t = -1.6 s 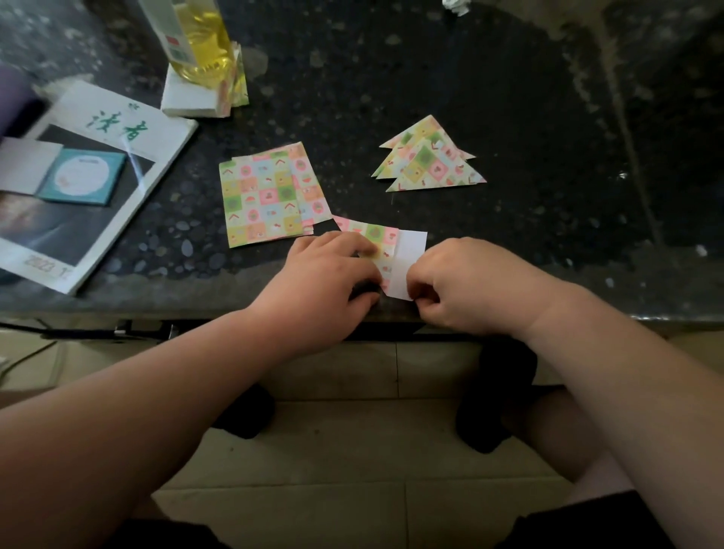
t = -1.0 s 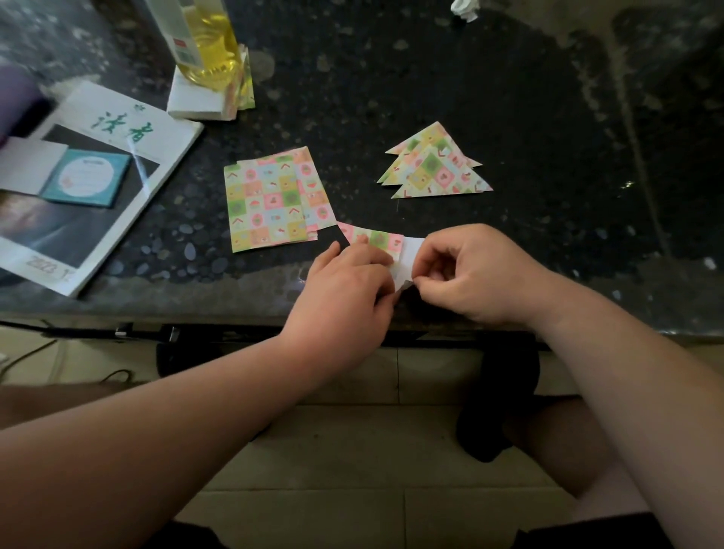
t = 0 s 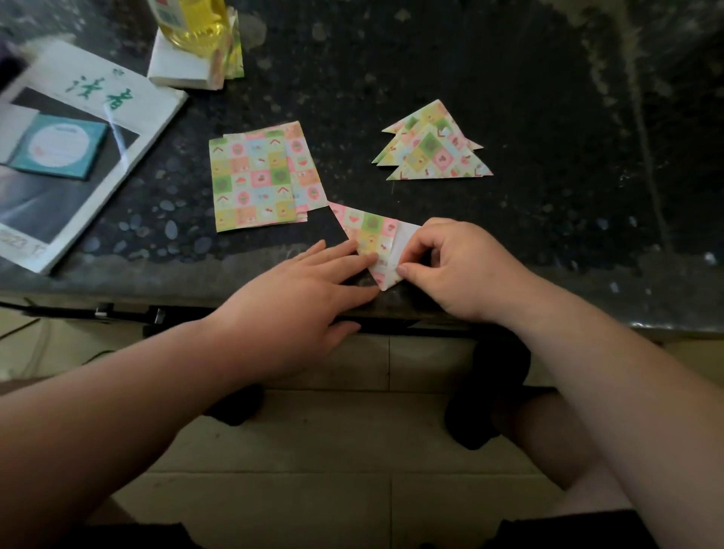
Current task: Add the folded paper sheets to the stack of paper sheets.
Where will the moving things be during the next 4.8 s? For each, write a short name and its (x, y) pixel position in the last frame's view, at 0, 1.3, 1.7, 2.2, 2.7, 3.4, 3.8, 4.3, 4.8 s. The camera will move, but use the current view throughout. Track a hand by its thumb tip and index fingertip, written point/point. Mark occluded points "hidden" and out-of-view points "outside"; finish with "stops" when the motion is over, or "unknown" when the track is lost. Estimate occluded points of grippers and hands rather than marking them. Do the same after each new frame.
left hand: (364, 319)/(391, 277) (336, 323)/(380, 278) (338, 324)/(381, 279) (339, 329)/(382, 277) (341, 330)/(382, 279) (344, 342)/(383, 274) (355, 337)/(388, 268) (371, 354)/(380, 268) (384, 349)/(394, 259)

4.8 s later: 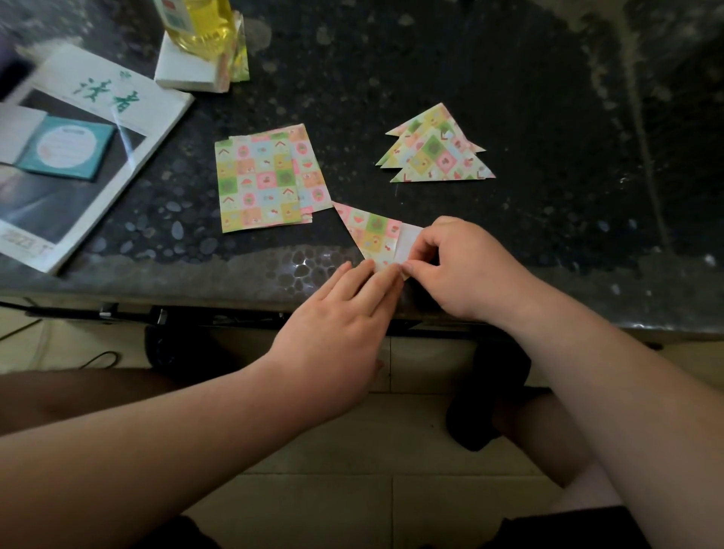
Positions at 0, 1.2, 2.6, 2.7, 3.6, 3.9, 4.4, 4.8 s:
left hand: (388, 349)/(398, 260) (403, 353)/(415, 262) (395, 312)/(388, 264) (383, 296)/(379, 264) (348, 271)/(343, 273) (348, 258)/(348, 264) (348, 261)/(344, 255) (398, 347)/(368, 260)
right hand: (399, 258)/(411, 268) (444, 247)/(447, 252) (405, 243)/(406, 200) (408, 243)/(415, 202) (406, 270)/(400, 272) (389, 254)/(384, 238) (377, 234)/(384, 216) (376, 234)/(384, 221)

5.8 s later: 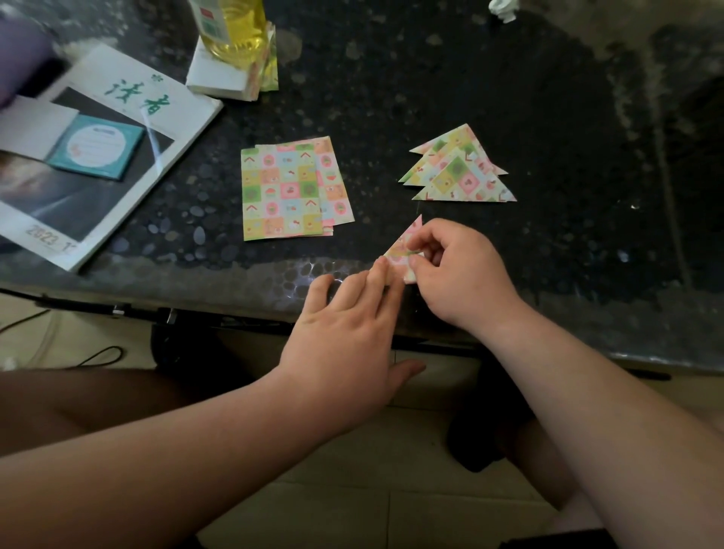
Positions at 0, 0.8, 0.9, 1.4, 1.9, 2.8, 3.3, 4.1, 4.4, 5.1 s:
pastel patterned origami paper sheet: (399, 259) (402, 257) (404, 258) (408, 257) (408, 260) (401, 262) (439, 216) (452, 204) (436, 191) (409, 243)
left hand: (422, 360)/(391, 268) (461, 360)/(416, 260) (456, 359)/(412, 261) (456, 379)/(414, 260) (449, 382)/(415, 262) (405, 358)/(384, 266) (390, 223)/(397, 189) (417, 209)/(427, 181) (398, 194)/(412, 195) (369, 243)/(395, 250)
right hand: (417, 252)/(408, 246) (413, 254)/(408, 248) (421, 251)/(414, 248) (412, 274)/(424, 288) (433, 257)/(440, 255) (394, 270)/(406, 270) (468, 251)/(459, 245) (466, 215)/(495, 194) (458, 212)/(479, 192) (413, 287)/(406, 282)

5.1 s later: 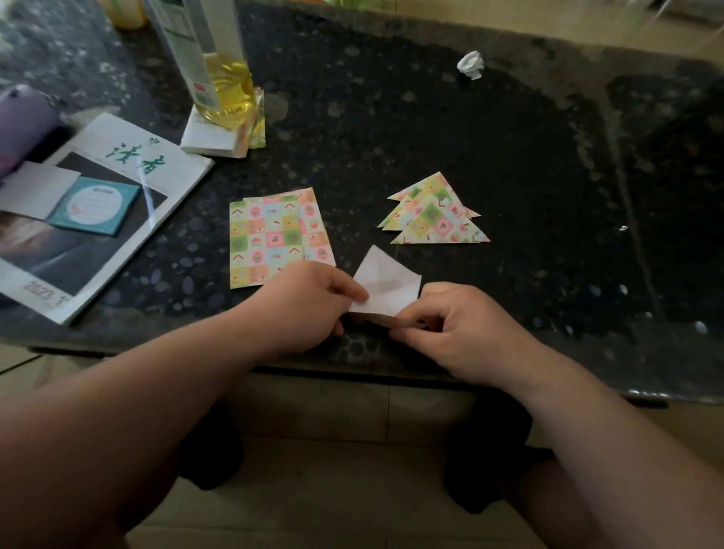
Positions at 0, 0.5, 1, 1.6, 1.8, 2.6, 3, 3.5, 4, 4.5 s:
pastel patterned origami paper sheet: (386, 288) (379, 295) (377, 307) (385, 312) (386, 313) (387, 307) (388, 306) (392, 301) (387, 297) (376, 300)
left hand: (348, 289)/(372, 295) (357, 298)/(353, 299) (350, 301)/(359, 279) (373, 382)/(364, 321) (391, 392)/(384, 304) (404, 404)/(383, 309) (407, 402)/(386, 306) (408, 367)/(392, 286) (372, 317)/(378, 284) (361, 291)/(356, 284)
right hand: (391, 330)/(384, 325) (382, 303)/(396, 323) (384, 298)/(397, 307) (417, 315)/(383, 284) (412, 324)/(375, 284) (408, 287)/(415, 260) (400, 286)/(412, 258) (404, 283)/(416, 250) (402, 275)/(413, 251) (370, 325)/(382, 296)

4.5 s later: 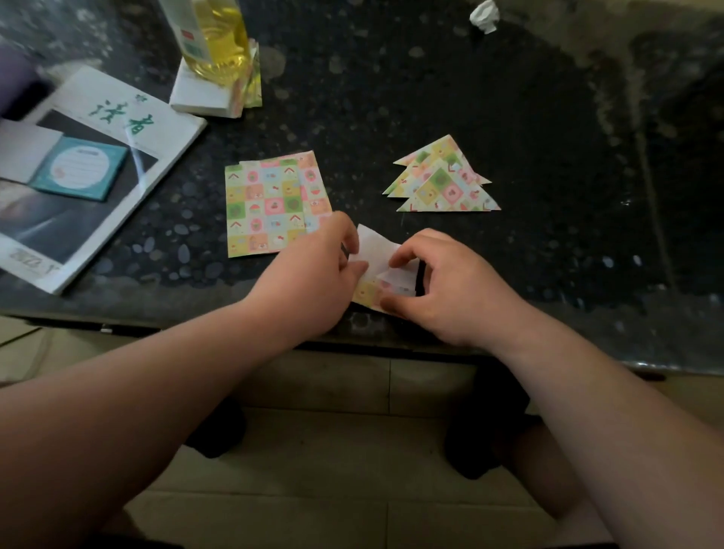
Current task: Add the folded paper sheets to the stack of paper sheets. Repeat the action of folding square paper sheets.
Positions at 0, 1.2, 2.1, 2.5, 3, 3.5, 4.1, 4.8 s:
pastel patterned origami paper sheet: (381, 269) (377, 274) (375, 275) (379, 277) (379, 275) (379, 276) (381, 279) (396, 288)
left hand: (365, 259)/(360, 252) (363, 276)/(357, 284) (432, 402)/(395, 288) (429, 411)/(402, 293) (424, 408)/(410, 293) (422, 394)/(379, 292) (344, 278)/(343, 281) (352, 302)/(360, 293)
right hand: (375, 295)/(387, 265) (390, 280)/(384, 268) (393, 279)/(387, 267) (430, 264)/(421, 247) (423, 272)/(398, 232) (410, 319)/(367, 268) (411, 339)/(368, 272) (414, 351)/(372, 289)

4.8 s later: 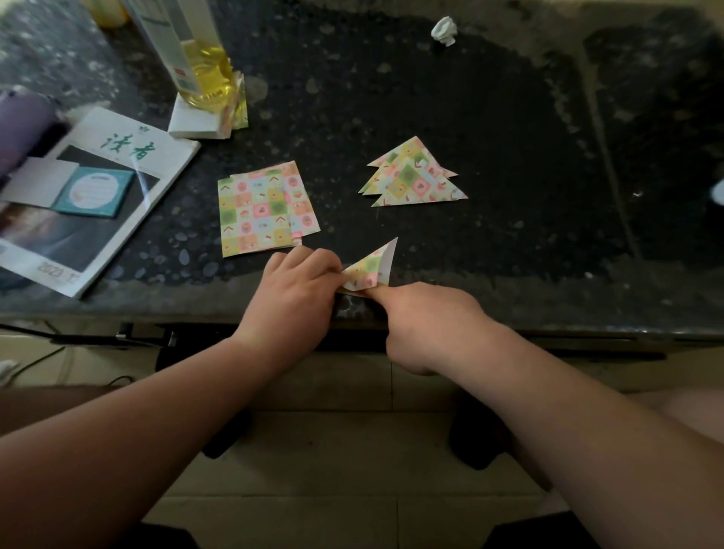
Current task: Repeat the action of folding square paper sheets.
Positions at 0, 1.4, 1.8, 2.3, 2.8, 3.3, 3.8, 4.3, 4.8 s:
left hand: (332, 286)/(342, 280) (373, 339)/(360, 270) (388, 350)/(366, 270) (411, 361)/(384, 271) (414, 374)/(389, 285) (396, 312)/(376, 294) (391, 313)/(379, 285) (404, 351)/(377, 261) (405, 365)/(383, 272)
right hand: (392, 327)/(353, 276) (371, 281)/(380, 300) (373, 281)/(377, 297) (371, 281)/(379, 294) (391, 281)/(398, 280) (396, 279)/(372, 235) (394, 276)/(370, 238) (392, 280)/(358, 244) (412, 282)/(392, 218)

